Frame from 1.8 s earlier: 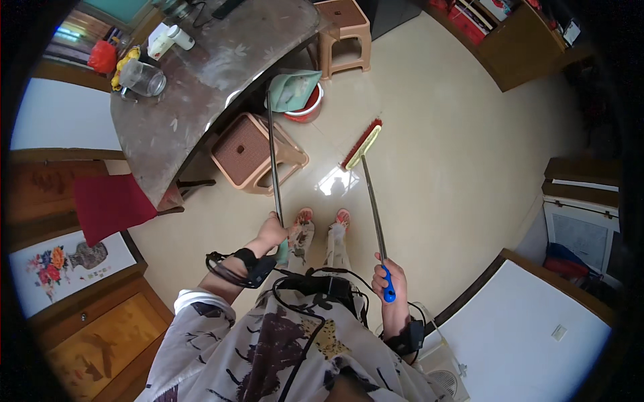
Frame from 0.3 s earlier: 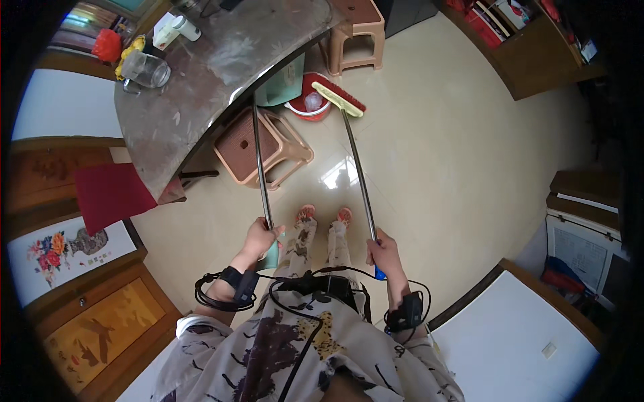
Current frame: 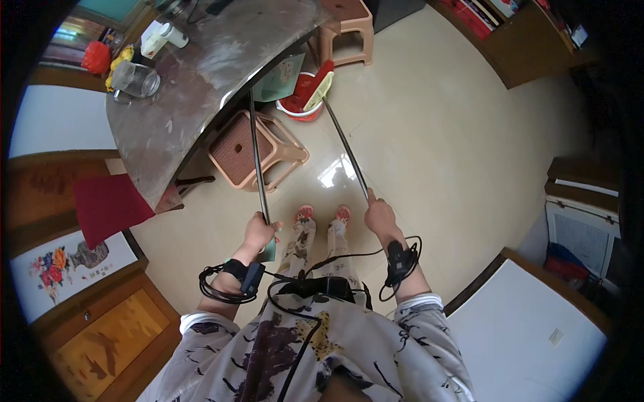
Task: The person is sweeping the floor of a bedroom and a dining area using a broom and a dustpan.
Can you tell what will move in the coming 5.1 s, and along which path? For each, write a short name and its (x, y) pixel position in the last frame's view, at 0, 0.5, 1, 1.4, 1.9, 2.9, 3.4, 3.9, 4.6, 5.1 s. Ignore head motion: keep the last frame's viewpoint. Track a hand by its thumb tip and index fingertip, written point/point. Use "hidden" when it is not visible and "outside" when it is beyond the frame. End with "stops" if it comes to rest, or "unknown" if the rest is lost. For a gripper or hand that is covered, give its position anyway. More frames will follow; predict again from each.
broom with red bristles: (336, 123) (345, 133) (348, 132) (341, 117) (333, 121) (344, 120) (367, 140) (417, 148) (390, 139) (378, 151)
mint green long-handled dustpan: (267, 92) (288, 93) (279, 97) (286, 103) (280, 97) (280, 88) (277, 100) (351, 123) (345, 166) (341, 158)
left hand: (279, 223)/(267, 222) (281, 226)/(271, 223) (278, 225)/(271, 226) (275, 225)/(272, 228) (275, 230)/(270, 231) (274, 236)/(263, 233) (272, 236)/(270, 239) (283, 280)/(293, 278) (320, 215)/(326, 224) (323, 191)/(328, 199)
right hand: (375, 209)/(374, 190) (380, 218)/(379, 195) (385, 259)/(392, 237) (375, 242)/(380, 220) (383, 240)/(386, 218) (381, 241)/(386, 222) (388, 244)/(390, 228) (411, 204)/(412, 199) (395, 185)/(396, 184) (387, 209)/(388, 211)

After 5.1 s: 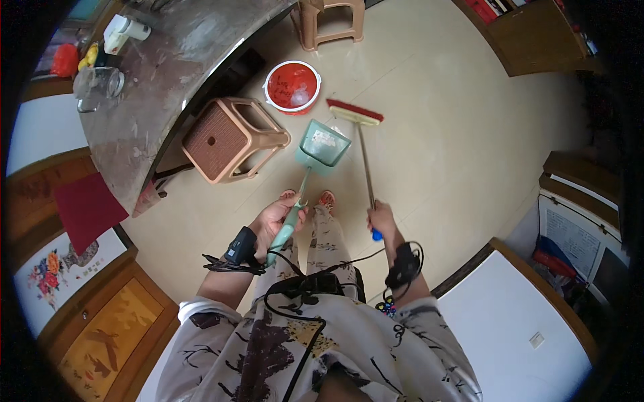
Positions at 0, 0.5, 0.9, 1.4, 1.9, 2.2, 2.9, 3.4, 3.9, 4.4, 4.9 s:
broom with red bristles: (362, 145) (365, 144) (346, 178) (379, 127) (358, 158) (342, 199) (380, 171) (333, 166) (343, 168) (326, 144) (323, 141)
mint green long-handled dustpan: (318, 157) (314, 162) (310, 168) (319, 169) (305, 177) (307, 178) (319, 124) (274, 70) (270, 86) (277, 69) (267, 70)
left hand: (298, 194)/(303, 202) (289, 207)/(295, 216) (286, 211)/(296, 216) (289, 218)/(296, 228) (280, 226)/(288, 238) (283, 227)/(287, 236) (288, 270)/(289, 267) (267, 250)/(255, 241) (256, 249)/(244, 243) (257, 255)/(245, 250) (253, 256)/(241, 250)
right hand: (369, 209)/(371, 212) (375, 212)/(375, 204) (361, 242)/(360, 242) (370, 181)/(369, 184) (367, 226)/(367, 227) (364, 276)/(364, 267) (383, 295)/(386, 277) (358, 283)/(362, 262) (359, 280)/(363, 260) (350, 259)/(351, 242) (351, 257)/(353, 237)

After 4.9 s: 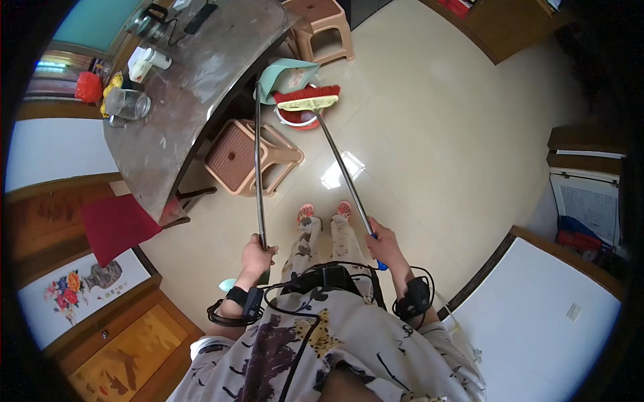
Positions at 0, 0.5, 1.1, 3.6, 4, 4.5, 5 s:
broom with red bristles: (328, 135) (365, 139) (426, 135) (360, 137) (412, 137) (425, 98) (397, 70)
mint green long-handled dustpan: (276, 84) (271, 89) (287, 73) (310, 114) (368, 98) (407, 114) (386, 123)
left hand: (275, 249)/(264, 244) (276, 245)/(268, 242) (279, 221)/(286, 223) (381, 311)/(393, 288) (425, 267)/(435, 250) (404, 180)/(419, 187) (406, 177)/(397, 181)
right hand: (367, 237)/(367, 219) (384, 238)/(384, 224) (417, 156)/(419, 159) (411, 171)/(409, 166) (471, 176)/(472, 176) (458, 144)/(460, 149) (426, 103)/(426, 106)

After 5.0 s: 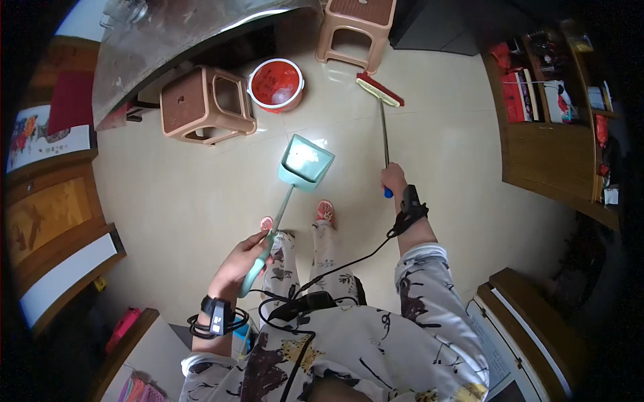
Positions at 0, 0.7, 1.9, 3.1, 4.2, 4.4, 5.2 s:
broom with red bristles: (383, 119) (372, 116) (328, 186) (341, 269) (379, 314) (406, 319) (435, 302)
mint green long-handled dustpan: (300, 173) (289, 184) (279, 203) (315, 261) (416, 311) (429, 300) (451, 287)
left hand: (269, 242)/(270, 233) (250, 267)/(243, 249) (235, 268)/(236, 252) (242, 283)/(243, 282) (389, 311)/(384, 303) (397, 309)/(393, 300) (439, 286)/(434, 280)
right hand: (384, 170)/(382, 173) (378, 180)/(383, 181) (362, 273)/(360, 269) (321, 306)/(318, 309) (363, 300)/(363, 300) (382, 326)/(379, 330) (409, 319)/(407, 324)

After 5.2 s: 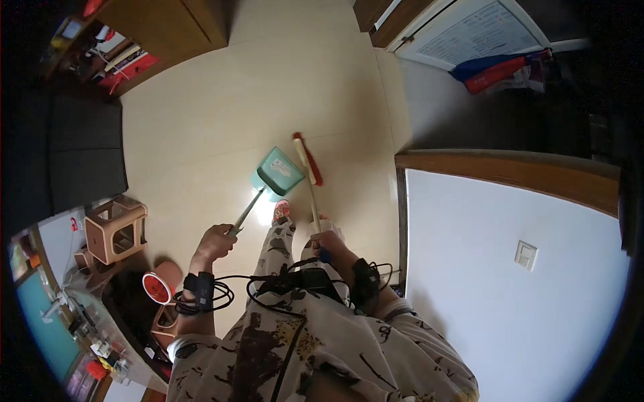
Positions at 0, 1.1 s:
broom with red bristles: (310, 183) (314, 159)
mint green long-handled dustpan: (272, 179) (303, 160)
left hand: (234, 239)/(236, 233) (305, 232)/(303, 228)
right hand: (313, 236)/(317, 242) (364, 184)/(368, 193)

